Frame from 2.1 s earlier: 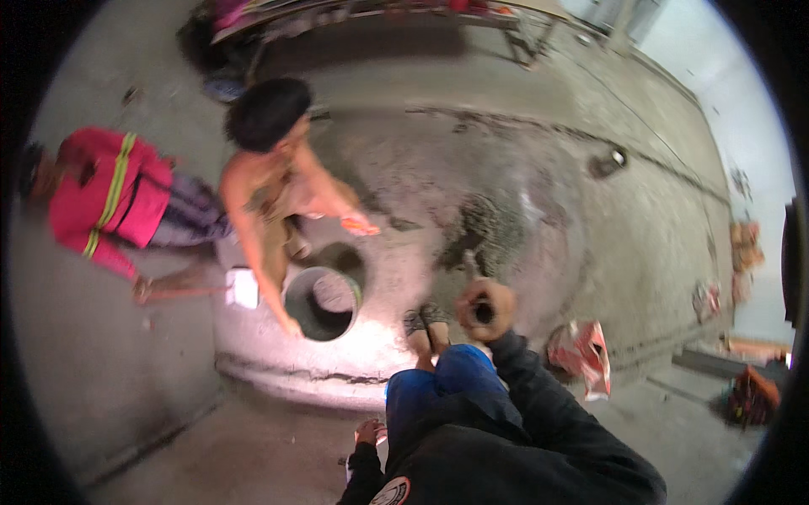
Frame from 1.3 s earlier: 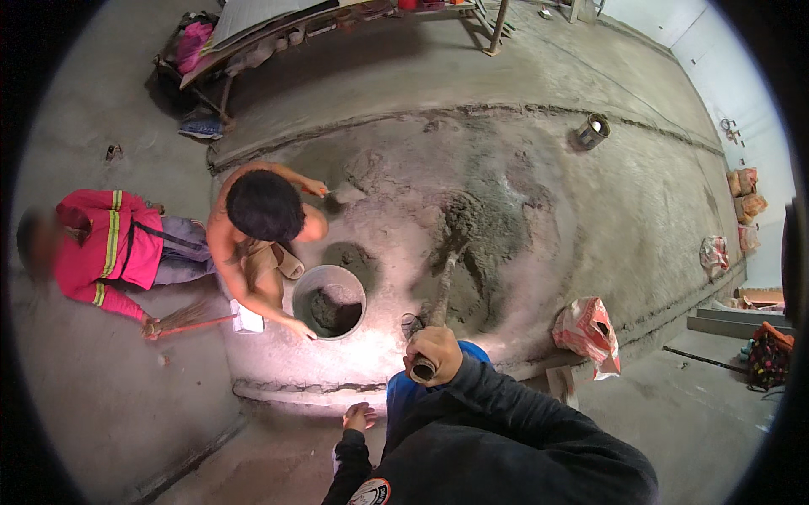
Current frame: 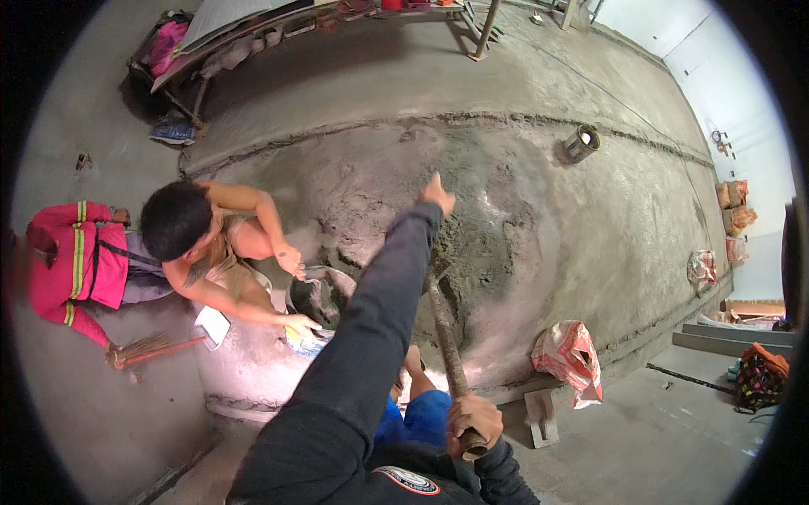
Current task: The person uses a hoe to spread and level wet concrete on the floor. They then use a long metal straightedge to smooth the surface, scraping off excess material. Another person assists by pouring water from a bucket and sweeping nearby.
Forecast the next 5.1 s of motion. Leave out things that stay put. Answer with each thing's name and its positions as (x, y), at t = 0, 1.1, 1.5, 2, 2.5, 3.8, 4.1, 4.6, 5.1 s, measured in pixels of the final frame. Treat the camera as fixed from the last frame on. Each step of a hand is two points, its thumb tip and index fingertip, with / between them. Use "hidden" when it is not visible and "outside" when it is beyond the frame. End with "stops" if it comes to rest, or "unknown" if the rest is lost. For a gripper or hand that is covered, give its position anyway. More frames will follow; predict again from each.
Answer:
long-handled shovel: (441, 322) (433, 201) (458, 140) (454, 123) (443, 156) (438, 190) (428, 201) (424, 218) (429, 253)
left hand: (443, 197)/(428, 178) (402, 327)/(416, 320) (468, 141)/(475, 149) (462, 138)/(464, 143) (451, 171)/(452, 178) (444, 199)/(440, 205) (434, 211)/(431, 215) (432, 238)/(428, 245) (429, 303)/(425, 308)
right hand: (450, 429)/(458, 430) (654, 68)/(648, 74) (535, 137)/(544, 146) (490, 105)/(501, 112) (450, 198)/(462, 191) (428, 281)/(432, 285) (418, 300)/(424, 304) (407, 356)/(413, 361) (390, 437)/(397, 434)

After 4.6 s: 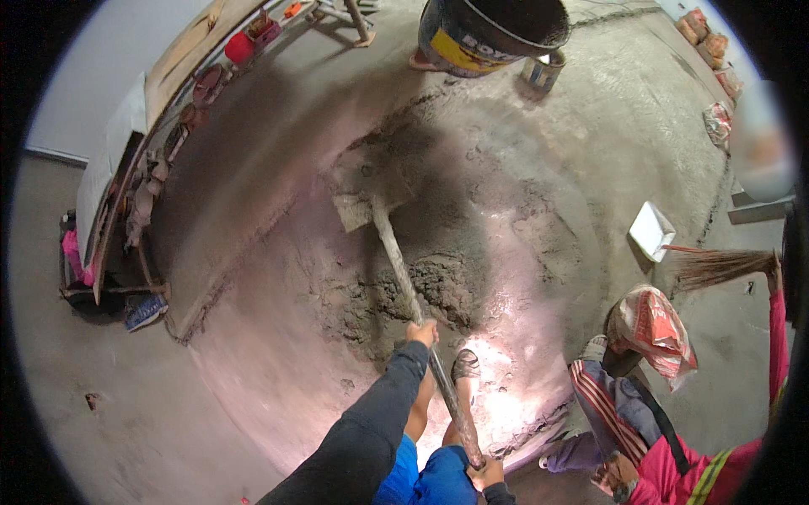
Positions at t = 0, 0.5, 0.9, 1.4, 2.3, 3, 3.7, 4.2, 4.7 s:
long-handled shovel: (411, 303) (437, 362) (452, 386) (444, 416) (422, 470) outside outside outside outside
left hand: (434, 320)/(433, 332) (466, 408)/(465, 415) (474, 421)/(469, 427) (474, 427)/(473, 437) (445, 426)/(448, 434) (335, 490)/(340, 491) (342, 494)/(344, 493) outside outside
right hand: (469, 467)/(478, 463) outside outside outside outside outside outside outside outside

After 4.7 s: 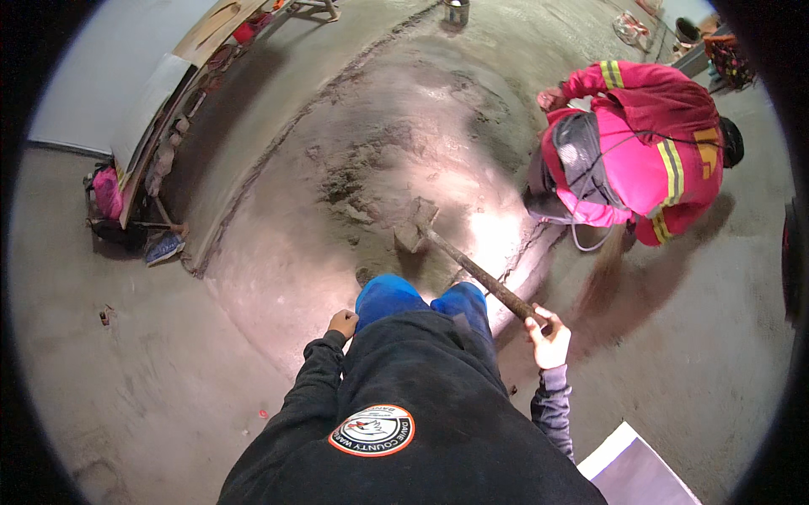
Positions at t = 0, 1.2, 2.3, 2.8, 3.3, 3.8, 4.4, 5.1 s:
long-handled shovel: (465, 261) (272, 247) (332, 267) (292, 255) (274, 261) (270, 278) (286, 288) (346, 324)
left hand: (356, 317)/(354, 318) (291, 312)/(295, 313) (291, 314)/(292, 315) (268, 285)/(277, 269) (269, 326)/(264, 318) (278, 325)/(274, 317) (299, 326)/(291, 322) (313, 308)/(309, 302)
right hand: (530, 320)/(537, 311) (294, 278)/(306, 268) (300, 323)/(300, 314) (298, 286)/(303, 280) (279, 296)/(286, 285) (334, 331)/(346, 329) (358, 401)/(363, 403) (446, 396)/(444, 393)

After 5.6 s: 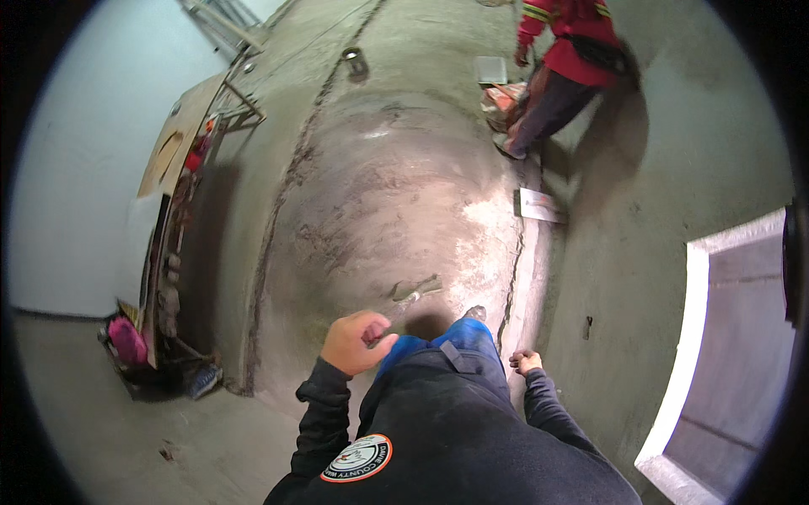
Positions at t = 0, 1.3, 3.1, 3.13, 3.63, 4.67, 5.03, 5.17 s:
long-handled shovel: (398, 309) (378, 357) (377, 325) (373, 323) (331, 314) (296, 356) (302, 354) (292, 362)
left hand: (391, 336)/(386, 327) (423, 415)/(416, 411) (338, 376)/(333, 359) (333, 376)/(329, 362) (324, 428)/(326, 431) (293, 386)/(279, 378) (276, 391)/(273, 392) (256, 397)/(257, 397)
right hand: (517, 355)/(513, 354) (377, 418)/(372, 400) (373, 325)/(380, 328) (368, 317)/(374, 320) (281, 275)/(290, 282) (272, 416)/(258, 405) (283, 384)/(283, 366) (302, 374)/(304, 358)

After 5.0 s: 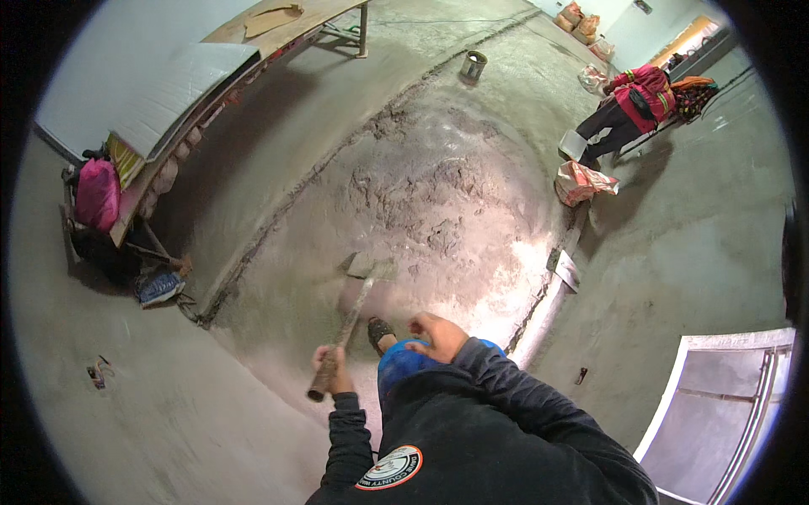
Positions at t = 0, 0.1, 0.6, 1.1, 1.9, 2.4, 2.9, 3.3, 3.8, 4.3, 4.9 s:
long-handled shovel: (354, 313) (328, 317) (282, 343) (281, 376) (291, 355) stops
left hand: (336, 351)/(323, 349) (290, 348)/(284, 348) (227, 373)/(230, 369) (232, 427)/(234, 430) (338, 362)/(344, 360) (362, 325)/(363, 326) (496, 276)/(492, 277) (482, 280)/(475, 285) (586, 184)/(584, 185) (578, 172)/(571, 174) (560, 115)/(550, 121)
right hand: (412, 347)/(414, 326) (433, 340)/(436, 323) (449, 348)/(452, 338) (456, 335)/(460, 330) (496, 333)/(497, 333) (510, 354)/(510, 354) (555, 367)/(553, 368) (586, 315)/(584, 314) (612, 285)/(609, 287) (613, 230)/(612, 231) (615, 195)/(617, 198)

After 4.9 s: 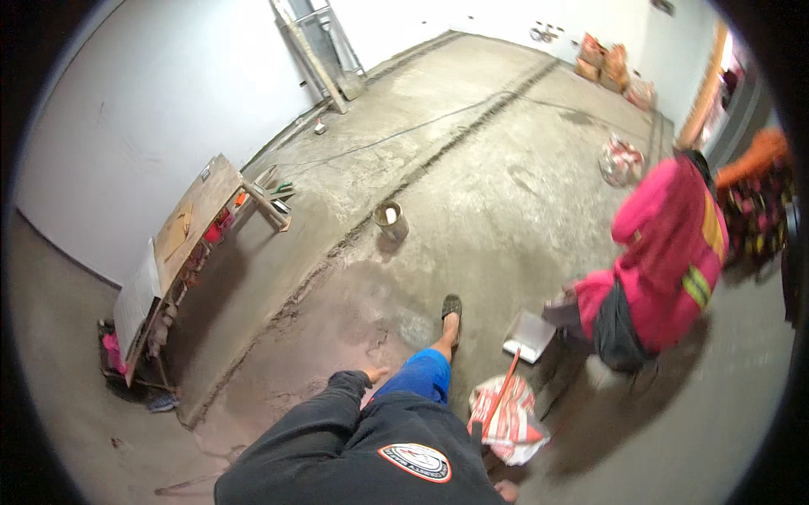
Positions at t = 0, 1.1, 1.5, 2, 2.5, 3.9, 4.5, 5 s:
green-handled finishing trowel: (283, 191) (283, 191) (283, 191) (283, 191) (283, 191) (255, 179) (255, 182) (267, 161)
left hand: (391, 373)/(380, 378) (390, 238)/(392, 244) (389, 186)/(388, 190) (335, 164)/(339, 169) (238, 166)/(230, 170) unknown
right hand: (497, 480)/(498, 485) (514, 217)/(517, 222) (458, 90)/(458, 92) (415, 113)/(418, 116) (300, 127)/(301, 128) (259, 174)/(257, 175) (260, 175)/(258, 175) (274, 153)/(271, 153)

